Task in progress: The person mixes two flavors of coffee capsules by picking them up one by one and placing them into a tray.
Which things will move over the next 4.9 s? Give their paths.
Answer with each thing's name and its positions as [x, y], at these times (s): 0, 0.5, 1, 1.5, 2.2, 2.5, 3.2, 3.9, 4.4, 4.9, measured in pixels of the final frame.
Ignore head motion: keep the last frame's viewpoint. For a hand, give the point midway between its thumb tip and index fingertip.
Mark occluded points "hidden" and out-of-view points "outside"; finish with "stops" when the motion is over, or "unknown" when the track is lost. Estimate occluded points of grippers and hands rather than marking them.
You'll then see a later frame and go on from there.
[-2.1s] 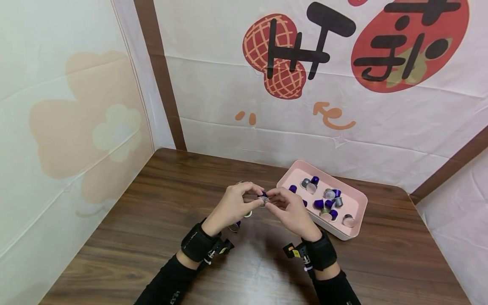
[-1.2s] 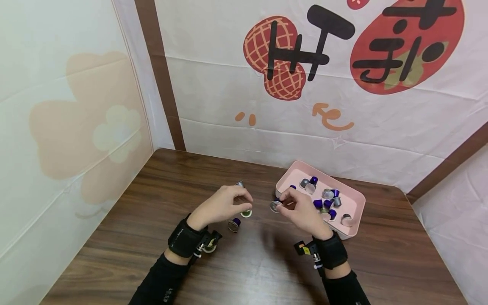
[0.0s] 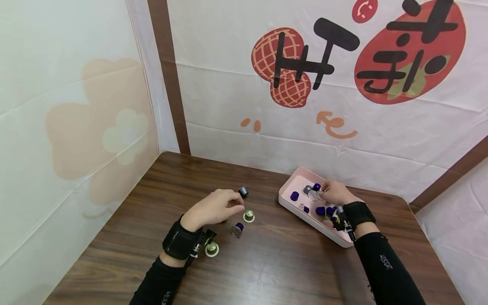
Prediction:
green coffee capsule: hidden [224, 218] [224, 216] [223, 214] [230, 204] [240, 194] [258, 200] [264, 204] [280, 199] [326, 197]
left hand: [234, 208] [228, 208] [221, 211] [217, 212] [225, 207] [234, 196] [250, 201] [251, 205] [235, 199] [231, 197]
right hand: [310, 194] [306, 196] [296, 197] [291, 197] [289, 198] [280, 199] [256, 200] [256, 202] [271, 198] [314, 196]

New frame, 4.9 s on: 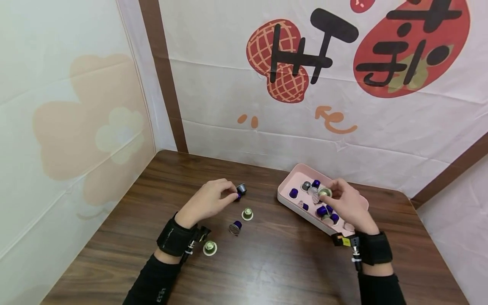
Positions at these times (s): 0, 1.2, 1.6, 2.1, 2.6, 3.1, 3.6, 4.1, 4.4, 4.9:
green coffee capsule: [325, 194] [351, 216] stops
purple coffee capsule: [236, 228] [236, 228] [236, 228] [237, 226] [232, 230] [226, 230] [224, 220] [234, 203] [250, 204] [261, 203]
left hand: [228, 196] [225, 209] [229, 224] [229, 229] [225, 227] [218, 227] [217, 218] [228, 206] [241, 207] [248, 206]
right hand: [312, 194] [333, 199] [314, 199] [308, 198] [308, 198] [305, 199] [304, 198] [291, 201] [270, 207] [255, 205]

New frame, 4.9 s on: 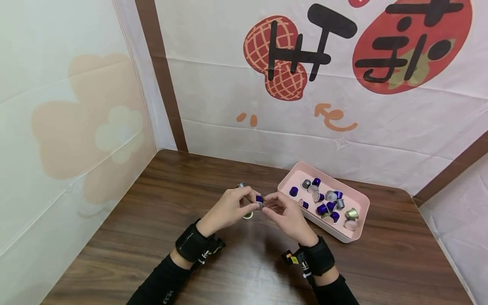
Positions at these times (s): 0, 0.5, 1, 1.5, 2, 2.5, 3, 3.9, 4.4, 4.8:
purple coffee capsule: [259, 202] [264, 205] [298, 196] [322, 186] stops
green coffee capsule: [209, 248] [209, 248] [209, 248] [209, 248] [209, 248] [207, 247] [206, 241] [228, 218] [255, 197] [259, 197]
left hand: [247, 205] [250, 208] [241, 212] [230, 219] [211, 235] [204, 244] [202, 239] [220, 218] [246, 198] [249, 195]
right hand: [254, 204] [256, 207] [288, 194] [312, 184] [317, 182] [308, 185] [294, 191] [276, 197] [263, 198] [254, 198]

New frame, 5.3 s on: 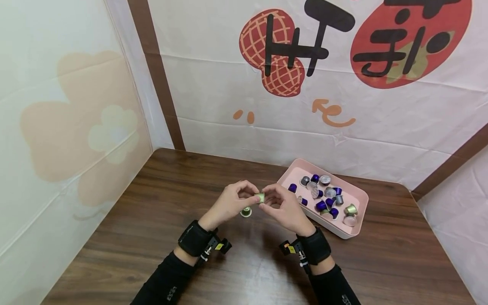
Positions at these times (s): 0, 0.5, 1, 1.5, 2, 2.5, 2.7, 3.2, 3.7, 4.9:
green coffee capsule: [260, 198] [263, 201] [280, 192] [301, 176] [299, 177] [294, 176] stops
green coffee capsule: [246, 211] [246, 211] [246, 211] [246, 211] [246, 211] [246, 211] [246, 211] [244, 211] [244, 218] [281, 190]
left hand: [249, 195] [235, 199] [231, 201] [229, 203] stops
right hand: [250, 198] [255, 201] [272, 190] [289, 174] [290, 170] [277, 174] [261, 188] [234, 209] [233, 218] [269, 188]

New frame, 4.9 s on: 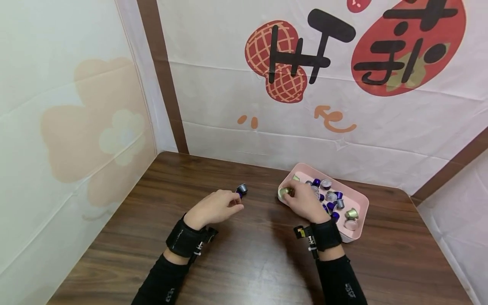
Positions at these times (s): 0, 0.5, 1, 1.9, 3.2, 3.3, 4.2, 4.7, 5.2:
green coffee capsule: [284, 193] [306, 185] [303, 195] stops
purple coffee capsule: [239, 195] [239, 195] [239, 195] [239, 195] [238, 193] [237, 191] [257, 187] [267, 194] [285, 190]
left hand: [232, 208] [230, 207] [228, 206] [229, 201] [227, 194] [227, 192] [250, 189] [258, 196] [255, 197]
right hand: [272, 191] [294, 182] [294, 184] [282, 193] [285, 192] [284, 192] [270, 186] [257, 192] [272, 191]

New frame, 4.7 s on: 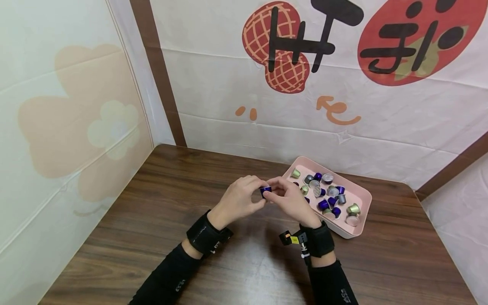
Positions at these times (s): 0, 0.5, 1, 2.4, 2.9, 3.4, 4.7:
purple coffee capsule: [265, 191] [284, 186] [330, 183] [349, 198] stops
gray-blue coffee capsule: [240, 184] [240, 184] [240, 184] [240, 184] [240, 184] [240, 187] [258, 187]
left hand: [256, 193] [253, 194] [242, 196] [226, 191] [228, 189] [235, 186] [253, 188]
right hand: [255, 189] [270, 187] [317, 184] [340, 192] [310, 190] [284, 196] [269, 193]

